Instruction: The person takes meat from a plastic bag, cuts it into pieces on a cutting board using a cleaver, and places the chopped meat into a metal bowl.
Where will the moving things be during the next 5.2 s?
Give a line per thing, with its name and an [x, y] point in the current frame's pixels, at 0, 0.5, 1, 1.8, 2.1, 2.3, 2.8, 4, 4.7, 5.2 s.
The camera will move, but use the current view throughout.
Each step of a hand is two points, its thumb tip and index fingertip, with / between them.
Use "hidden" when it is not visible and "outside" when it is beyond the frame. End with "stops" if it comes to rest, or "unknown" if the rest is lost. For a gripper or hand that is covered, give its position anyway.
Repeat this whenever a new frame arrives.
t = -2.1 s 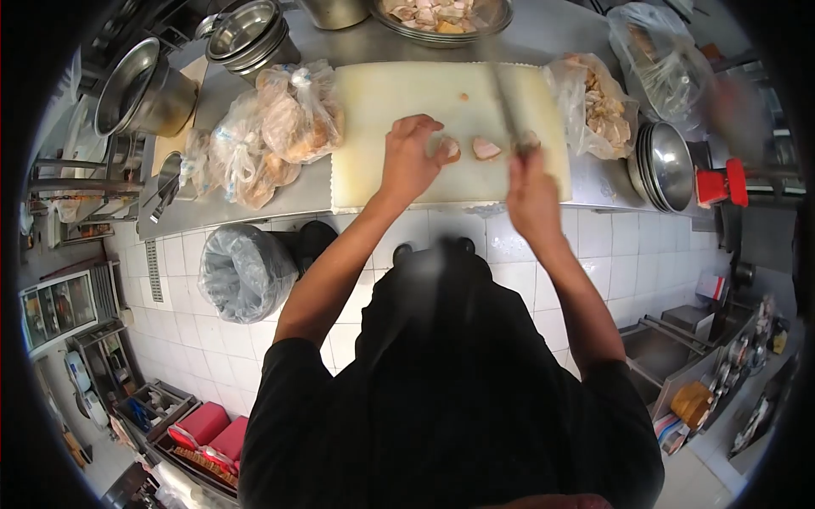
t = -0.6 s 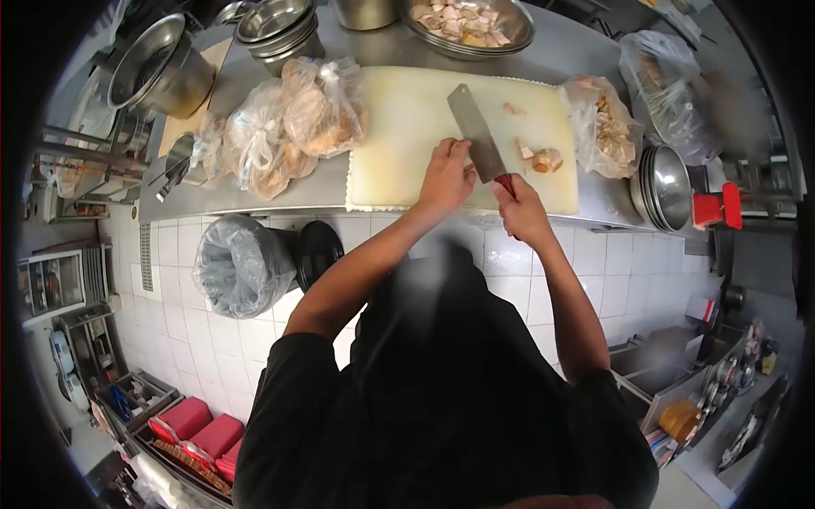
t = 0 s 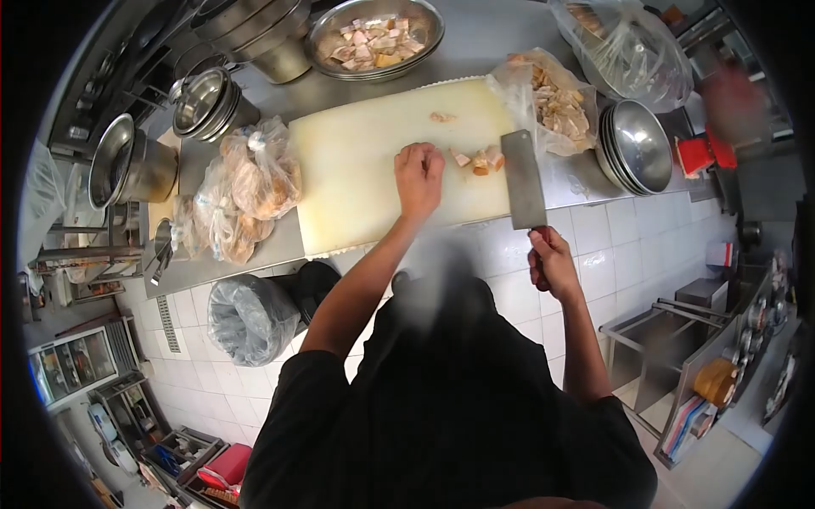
steel cleaver with red handle: [525, 188] [485, 166] [482, 81] [517, 174] [499, 170] [492, 171] [534, 172] [516, 170] [498, 170] [423, 133]
pink meat chunks with brown skin: [425, 160] [455, 137] [406, 23] hidden hidden hidden hidden hidden hidden hidden
meat block with brown skin: hidden hidden hidden hidden hidden hidden hidden [440, 108] [417, 186] [413, 186]
left hand: [443, 165]/[435, 156] [477, 134]/[459, 128] outside [538, 74]/[539, 60] [526, 75]/[528, 55] [525, 75]/[528, 52] [510, 83]/[517, 61] [444, 121]/[437, 96] [419, 199]/[408, 176] [360, 216]/[351, 206]
right hand: [534, 232]/[530, 241] [496, 209]/[493, 217] [489, 141]/[492, 144] [531, 215]/[521, 215] [512, 221]/[511, 224] [508, 219]/[506, 223] [544, 217]/[543, 219] [535, 224]/[532, 213] [509, 220]/[514, 220] [427, 201]/[440, 194]

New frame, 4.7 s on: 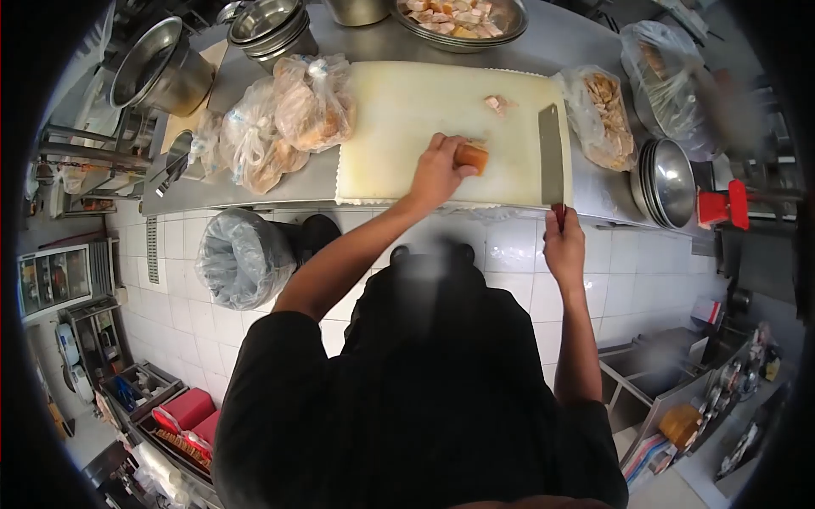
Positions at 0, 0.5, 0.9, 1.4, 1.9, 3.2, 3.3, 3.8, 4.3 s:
steel cleaver with red handle: [551, 163] [509, 105] [479, 134] [482, 152] [484, 152] [466, 121] [453, 118] [449, 139] [547, 134]
left hand: [468, 170]/[465, 144] [407, 171]/[402, 158] [422, 163]/[420, 150] [526, 105]/[531, 100] [525, 105]/[541, 96] [418, 168]/[420, 157] [404, 166]/[406, 156] [432, 183]/[432, 166] [475, 187]/[475, 163]
right hand: [551, 212]/[554, 213] [496, 168]/[506, 166] [477, 166]/[488, 170] [478, 185]/[492, 190] [479, 188]/[490, 189] [468, 184]/[480, 178] [462, 179]/[473, 170] [458, 192]/[470, 188] [533, 188]/[535, 193]

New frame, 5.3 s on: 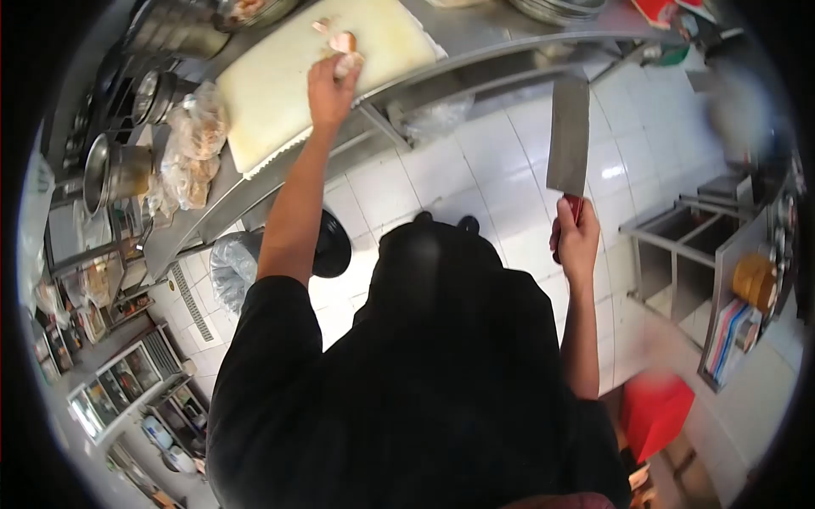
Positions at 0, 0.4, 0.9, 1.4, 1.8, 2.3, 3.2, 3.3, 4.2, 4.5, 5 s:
steel cleaver with red handle: [569, 144] [540, 114] [351, 54] [222, 17] [313, 19] [333, 46] [284, 45] [285, 50] [283, 57] [323, 11] [245, 19]
meat block with brown skin: [348, 64] [341, 63] [298, 83] [292, 83] [277, 80] [285, 82] [292, 72] [289, 73] [296, 79] [306, 60] [301, 74]
left hand: [358, 67]/[340, 57] [351, 66]/[329, 61] [302, 99]/[275, 82] [298, 110]/[274, 90] [275, 90]/[277, 79] [281, 88]/[278, 82] [291, 89]/[291, 87] [287, 89]/[287, 86] [306, 89]/[295, 78] [322, 71]/[302, 53] [309, 100]/[281, 83]
right hand: [562, 198]/[559, 207] [546, 177]/[546, 179] [386, 109]/[395, 94] [245, 63]/[252, 43] [327, 71]/[343, 64] [352, 90]/[365, 85] [307, 78]/[318, 72] [308, 82]/[318, 76] [310, 87]/[318, 77] [341, 52]/[354, 41] [274, 55]/[274, 31]

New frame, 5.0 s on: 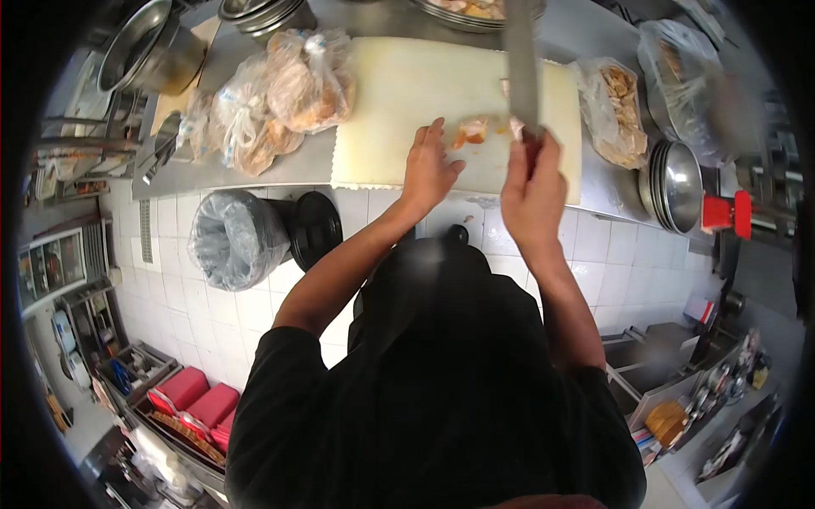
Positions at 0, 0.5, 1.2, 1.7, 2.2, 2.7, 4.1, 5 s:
steel cleaver with red handle: [522, 70] [474, 111] [577, 125] [570, 126] [561, 121] [693, 95] [579, 111] [582, 115]
meat block with brown skin: [471, 132] [472, 134] [486, 118] outside hidden hidden hidden hidden
triangular pink meat piece: [516, 129] [516, 129] [516, 129] [516, 129] [505, 135] [506, 139] outside hidden
left hand: [460, 165]/[443, 122] [472, 149]/[464, 118] [500, 136]/[496, 118] outside [507, 156]/[503, 122] [461, 168]/[447, 130] [531, 0]/outside [513, 92]/[508, 89]
right hand: [520, 150]/[540, 125] [488, 171]/[499, 164] [565, 167]/[562, 175] [559, 167]/[558, 174] [557, 175]/[562, 170] [610, 144]/[620, 130] [567, 153]/[564, 159] [569, 156]/[570, 155]

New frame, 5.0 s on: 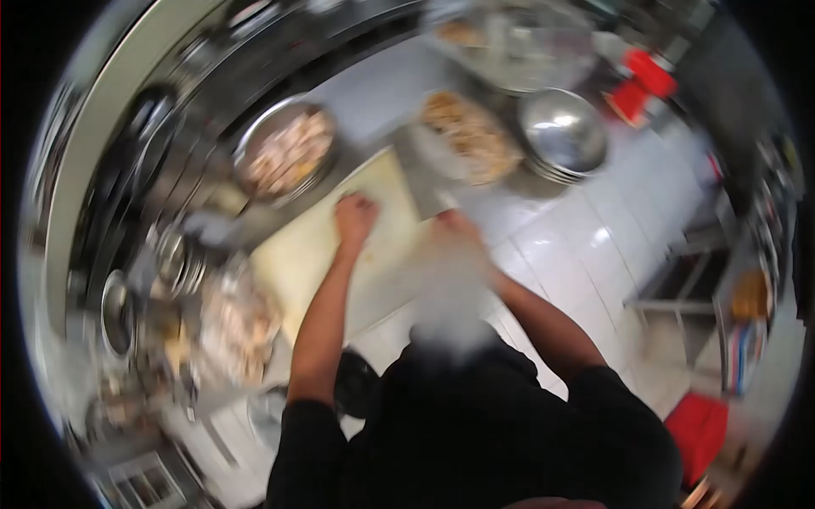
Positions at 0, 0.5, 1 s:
small pink meat scrap: [360, 201] [283, 134] hidden
left hand: [371, 206]/[367, 207] [297, 125]/[284, 122] [477, 149]/[490, 131]

